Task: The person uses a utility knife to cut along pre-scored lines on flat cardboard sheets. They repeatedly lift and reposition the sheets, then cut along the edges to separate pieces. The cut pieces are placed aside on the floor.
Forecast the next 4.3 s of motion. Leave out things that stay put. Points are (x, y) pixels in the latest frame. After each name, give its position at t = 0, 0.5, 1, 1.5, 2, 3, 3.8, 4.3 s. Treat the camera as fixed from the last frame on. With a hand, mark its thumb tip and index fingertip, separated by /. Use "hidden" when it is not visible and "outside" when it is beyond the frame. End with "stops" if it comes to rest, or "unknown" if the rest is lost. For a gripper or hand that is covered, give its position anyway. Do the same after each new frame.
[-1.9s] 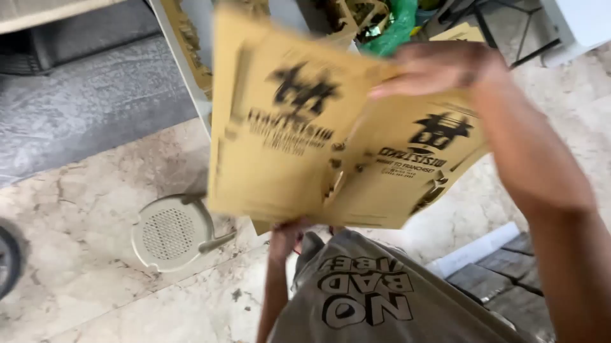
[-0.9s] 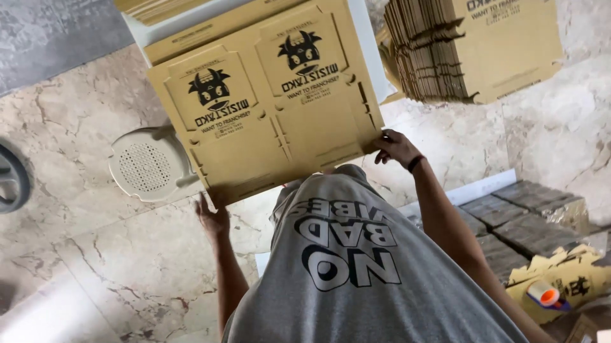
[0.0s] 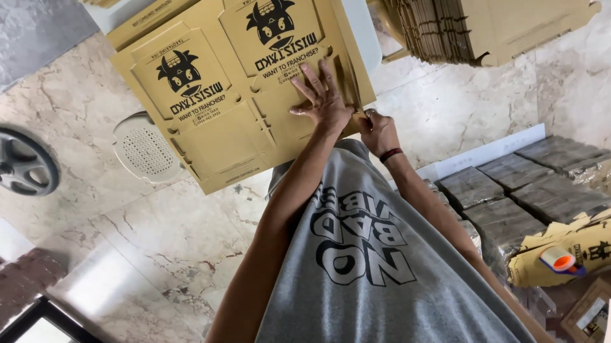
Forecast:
large die-cut cardboard sheet with border frame: (246, 84) (239, 83) (231, 82) (241, 80) (244, 83) (242, 102) (244, 105) (247, 108)
left hand: (359, 112)/(318, 62) (352, 121)/(339, 74) (346, 120)/(343, 75) (341, 115)/(344, 79) (329, 115)/(339, 82) (290, 122)/(329, 125) (280, 123)/(320, 114) (285, 119)/(325, 116)
right hand: (364, 119)/(368, 125) (351, 120)/(356, 115) (355, 121)/(362, 117) (355, 125)/(375, 126) (368, 118)/(363, 130) (312, 137)/(305, 156) (285, 146)/(279, 156) (297, 148)/(289, 157)

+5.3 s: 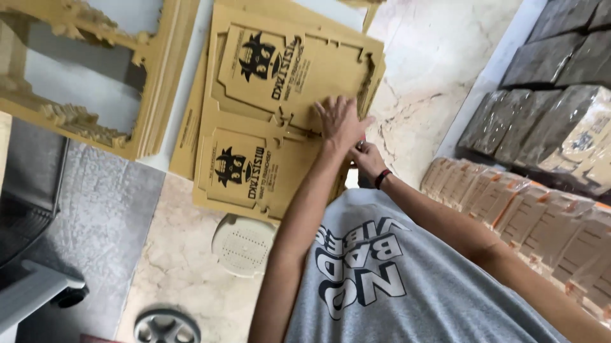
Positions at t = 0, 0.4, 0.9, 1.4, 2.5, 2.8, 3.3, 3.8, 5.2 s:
printed cardboard box blank: (296, 76) (300, 73) (329, 54) outside outside outside outside stops
left hand: (375, 113)/(354, 102) (375, 105)/(368, 104) (388, 110)/(383, 117) (379, 98)/(366, 91) outside outside (315, 160)/(294, 180) (314, 235)/(298, 236) (331, 145)/(285, 151)
right hand: (345, 147)/(346, 152) (386, 96)/(377, 103) (365, 54)/(366, 62) outside outside outside outside (339, 146)/(339, 148) (339, 151)/(348, 154)

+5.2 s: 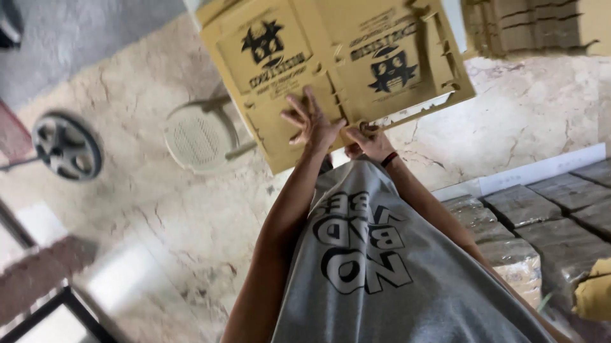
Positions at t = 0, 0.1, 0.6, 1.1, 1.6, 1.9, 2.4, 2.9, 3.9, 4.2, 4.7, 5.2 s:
large die-cut cardboard sheet with border frame: (329, 71) (327, 61) (324, 57) (338, 48) (340, 46) (338, 55) (331, 53) (318, 51) (316, 50) (315, 59) (322, 60) (321, 60)
left hand: (343, 116)/(304, 86) (336, 118)/(304, 83) (407, 130)/(409, 103) (410, 115)/(410, 110) (402, 119)/(401, 111) (408, 119)/(413, 107) (406, 116)/(407, 87) (335, 115)/(347, 111) (339, 117)/(350, 106) (326, 128)/(309, 80) (330, 128)/(319, 83) (315, 130)/(321, 87)
right hand: (346, 127)/(349, 135) (350, 124)/(349, 135) (457, 85)/(442, 90) (466, 89)/(452, 87) (431, 93)/(427, 102) (469, 81)/(456, 79) (473, 95)/(459, 98) (342, 124)/(345, 128) (342, 126)/(352, 128) (336, 125)/(336, 135) stops

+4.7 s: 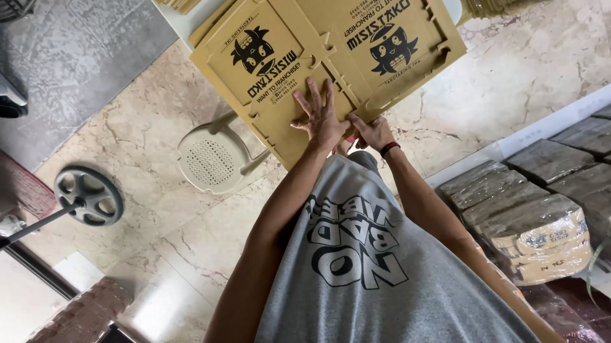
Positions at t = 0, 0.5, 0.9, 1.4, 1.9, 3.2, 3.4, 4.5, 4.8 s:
large die-cut cardboard sheet with border frame: (327, 55) (326, 55) (330, 52) (314, 68) (308, 70) (318, 71) (316, 69) (304, 51) (299, 53)
left hand: (345, 123)/(326, 80) (330, 128)/(328, 84) (337, 123)/(327, 85) (291, 143)/(323, 132) (293, 136)/(330, 134) (305, 150)/(339, 134) (308, 156)/(339, 131) (302, 151)/(335, 129) (309, 158)/(334, 129)
right hand: (349, 117)/(350, 131) (350, 121)/(351, 130) (355, 117)/(357, 131) (303, 147)/(307, 166) (309, 150)/(305, 169) (321, 165)/(310, 169) (322, 163)/(311, 173) (317, 161)/(304, 170) (314, 164)/(305, 173)

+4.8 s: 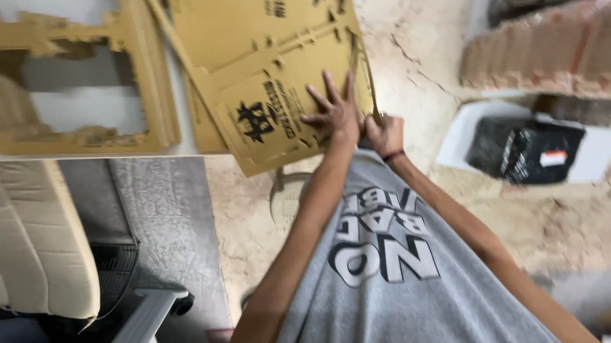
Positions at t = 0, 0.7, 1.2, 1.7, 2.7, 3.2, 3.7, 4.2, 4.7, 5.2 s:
large die-cut cardboard sheet with border frame: (267, 55) (275, 44) (282, 47) (279, 59) (275, 46) (278, 49) (279, 43) (279, 45) (271, 22) outside
printed cardboard box blank: (286, 110) (291, 103) (297, 101) (299, 109) (297, 100) stops
left hand: (362, 117)/(354, 74) (402, 103)/(390, 121) (393, 89)/(370, 96) (319, 149)/(288, 165) (321, 140)/(304, 136) (317, 137)/(300, 134) (307, 146)/(292, 143) (299, 158)/(289, 150) (294, 161)/(275, 143) (284, 151)/(262, 128)
right hand: (372, 116)/(373, 131) (371, 131)/(378, 135) (466, 52)/(463, 48) outside outside outside outside outside outside outside

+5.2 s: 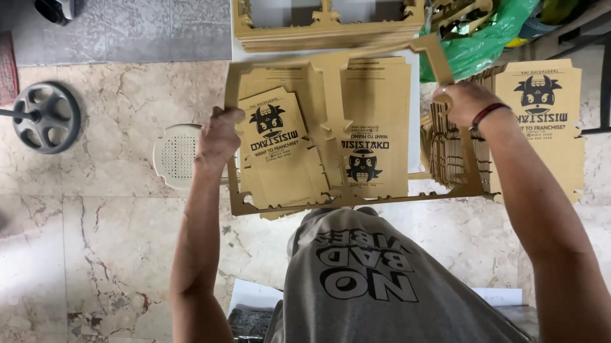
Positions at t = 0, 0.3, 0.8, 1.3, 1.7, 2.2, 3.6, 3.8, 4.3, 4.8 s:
large die-cut cardboard sheet with border frame: (339, 131) (330, 139) (340, 131) outside outside outside outside stops
printed cardboard box blank: (280, 150) (280, 150) (280, 150) (280, 150) (280, 150) (280, 150) (296, 168) (310, 160) (538, 128) (520, 139)
left hand: (230, 138)/(249, 120) (255, 151)/(266, 138) (244, 140)/(258, 123) outside outside outside (281, 215)/(280, 205) (290, 202)/(291, 196) (483, 167)/(470, 161) (522, 165)/(482, 146)
right hand: (453, 113)/(439, 101) (422, 137)/(411, 122) (443, 118)/(433, 108) outside outside unknown

